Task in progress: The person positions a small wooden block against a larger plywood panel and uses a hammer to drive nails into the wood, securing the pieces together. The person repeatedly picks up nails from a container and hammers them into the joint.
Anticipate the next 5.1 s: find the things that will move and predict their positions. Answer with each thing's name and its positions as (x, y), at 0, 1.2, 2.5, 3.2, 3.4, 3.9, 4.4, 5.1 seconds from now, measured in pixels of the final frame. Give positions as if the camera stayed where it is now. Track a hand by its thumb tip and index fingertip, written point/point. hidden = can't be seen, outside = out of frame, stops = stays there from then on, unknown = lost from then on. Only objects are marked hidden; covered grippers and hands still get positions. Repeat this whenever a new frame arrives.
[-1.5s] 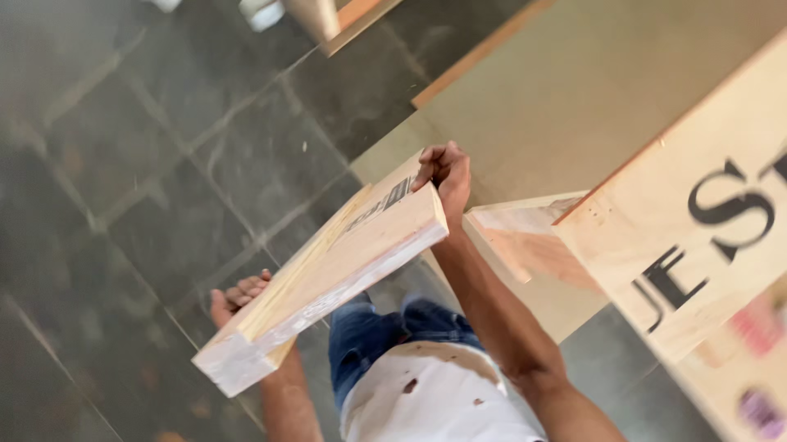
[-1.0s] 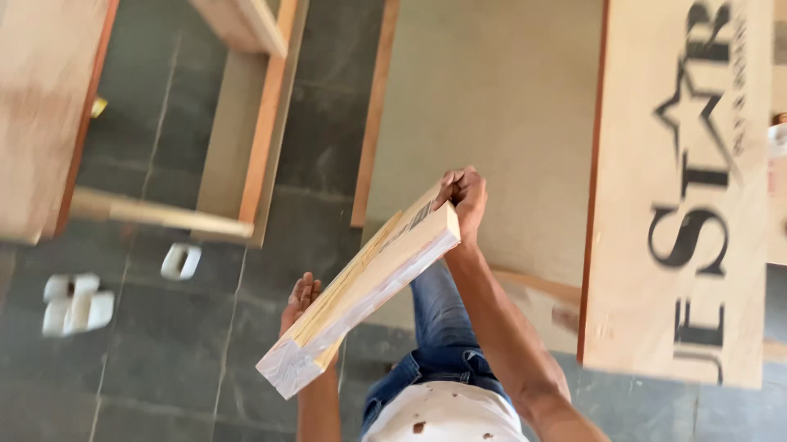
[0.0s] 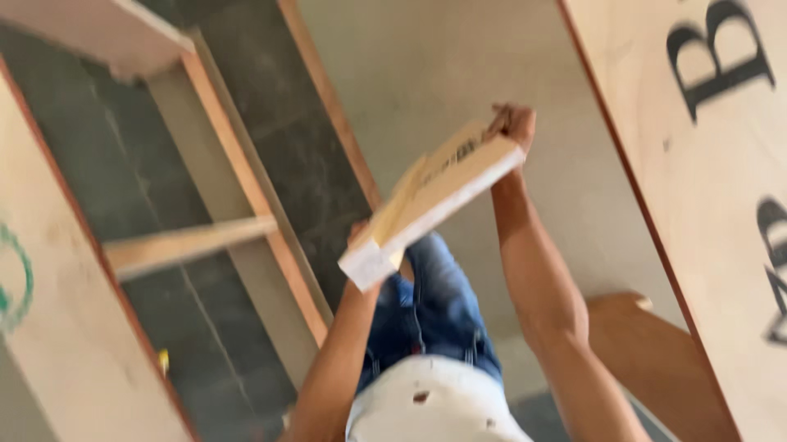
small plywood panel with wooden battens: (433, 200) (477, 107) (477, 129) (483, 117) (488, 114) (492, 112) (499, 105) (500, 107)
left hand: (364, 220)/(386, 212) (396, 122)/(411, 129) (430, 133)/(438, 142) (437, 125)/(446, 133) (440, 122)/(450, 130) (442, 119)/(454, 128) (453, 111)/(466, 118) (524, 37)/(531, 40)
right hand: (526, 109)/(502, 115) (400, 134)/(423, 136) (402, 145)/(426, 141) (416, 137)/(438, 129) (412, 135)/(440, 131) (414, 133)/(444, 130) (424, 125)/(456, 123) (423, 118)/(462, 123)

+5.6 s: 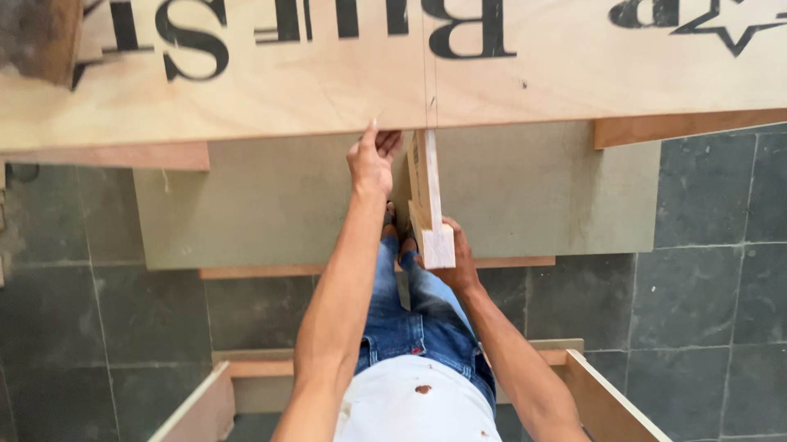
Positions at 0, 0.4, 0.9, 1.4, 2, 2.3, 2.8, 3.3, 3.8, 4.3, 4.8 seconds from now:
small plywood panel with wooden battens: (427, 194) (428, 186) (430, 174) (431, 165) (432, 155) (433, 153) hidden hidden hidden hidden hidden
ball-peen hammer with wooden handle: hidden hidden hidden hidden hidden hidden hidden outside outside outside (160, 120)
left hand: (374, 124)/(382, 122) (379, 129)/(385, 124) (383, 130)/(390, 127) (378, 126)/(387, 126) (380, 129)/(386, 128) (380, 129)/(388, 128) (380, 128)/(386, 128) (357, 150)/(360, 160) (33, 138)/(38, 134) outside (193, 131)/(213, 152)
right hand: (417, 257)/(440, 217) (414, 235)/(441, 193) (410, 200)/(438, 162) (406, 173)/(435, 131) (410, 146)/(424, 120) (411, 139)/(427, 112) (412, 135)/(420, 115) (406, 179)/(415, 173) (253, 172)/(274, 184) (205, 185)/(216, 187) (249, 176)/(252, 162)

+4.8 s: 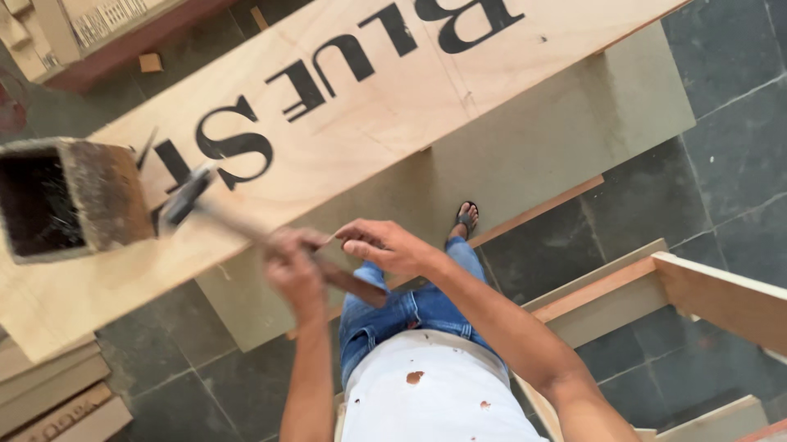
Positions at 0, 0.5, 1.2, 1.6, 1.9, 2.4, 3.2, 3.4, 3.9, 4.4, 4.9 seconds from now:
ball-peen hammer with wooden handle: (264, 239) (554, 144) (548, 153) (542, 156) (536, 159) (545, 178) outside outside outside outside outside
left hand: (289, 233)/(309, 243) (515, 171)/(503, 145) (454, 127)/(423, 92) (456, 126)/(425, 91) (457, 125)/(427, 91) (453, 125)/(425, 96) outside outside outside outside outside
right hand: (351, 249)/(343, 236) (549, 176)/(560, 159) (533, 142)/(528, 117) (527, 147)/(523, 121) (523, 149)/(519, 124) (529, 174)/(529, 171) outside outside outside outside outside

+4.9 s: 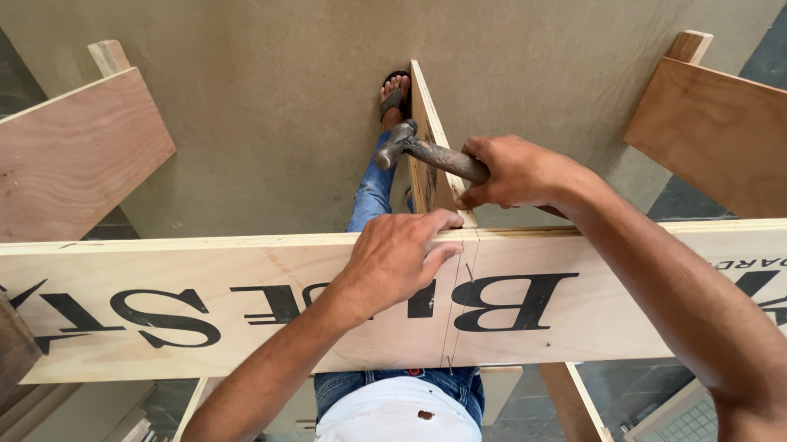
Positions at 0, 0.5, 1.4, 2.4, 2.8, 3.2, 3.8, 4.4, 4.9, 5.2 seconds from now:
small plywood panel with wooden battens: (433, 166) (432, 164) (430, 163) (431, 141) stops
ball-peen hammer with wooden handle: (470, 168) (467, 167) (466, 168) (583, 151) (531, 119) (521, 121) (520, 124) (521, 124) (625, 126) (586, 342)
left hand: (458, 250)/(455, 224) (459, 249)/(452, 223) (458, 248)/(451, 225) (461, 251)/(464, 229) (460, 250)/(463, 229) (461, 251)/(463, 231) (459, 252)/(462, 230) (460, 251)/(466, 227) (457, 239)/(468, 225) (454, 228)/(466, 210)
right hand: (461, 207)/(478, 181) (460, 206)/(472, 175) (459, 206)/(473, 178) (510, 148)/(500, 104) (492, 107)/(470, 96) (484, 117)/(457, 104) (481, 117)/(453, 102) (483, 117)/(462, 103) (577, 102)/(589, 8) (563, 331)/(621, 327)

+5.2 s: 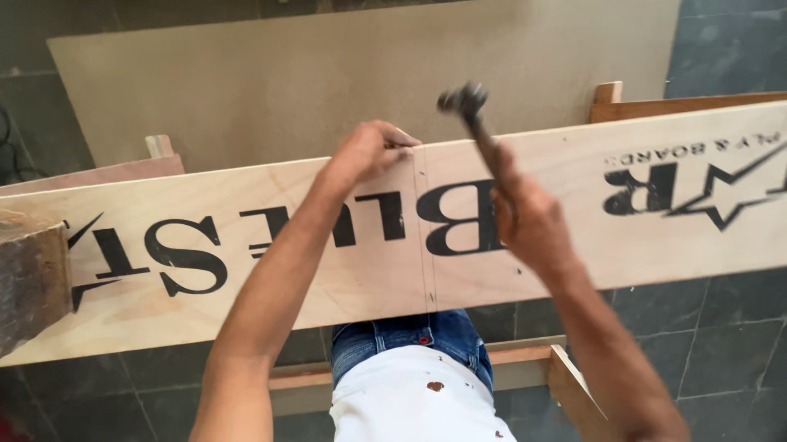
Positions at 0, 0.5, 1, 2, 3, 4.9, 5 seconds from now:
ball-peen hammer with wooden handle: (502, 178) (480, 219) (478, 218) (465, 350) (460, 323) (470, 332) (469, 334)
left hand: (408, 154)/(415, 142) (408, 147)/(411, 136) (403, 151)/(408, 141) (418, 294)/(405, 272) (418, 285)/(395, 277) (416, 284)/(403, 266) (419, 287)/(399, 268)
right hand: (492, 189)/(509, 138) (475, 240)/(480, 204) (475, 242)/(482, 208) (458, 356)/(478, 331) (455, 330)/(473, 299) (467, 334)/(482, 302) (466, 335)/(481, 302)

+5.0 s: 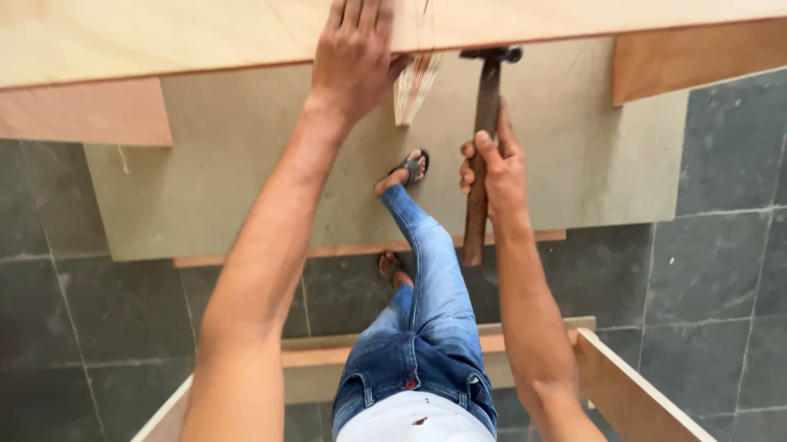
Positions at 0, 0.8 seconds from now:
left hand: (412, 58)/outside (399, 43)/outside

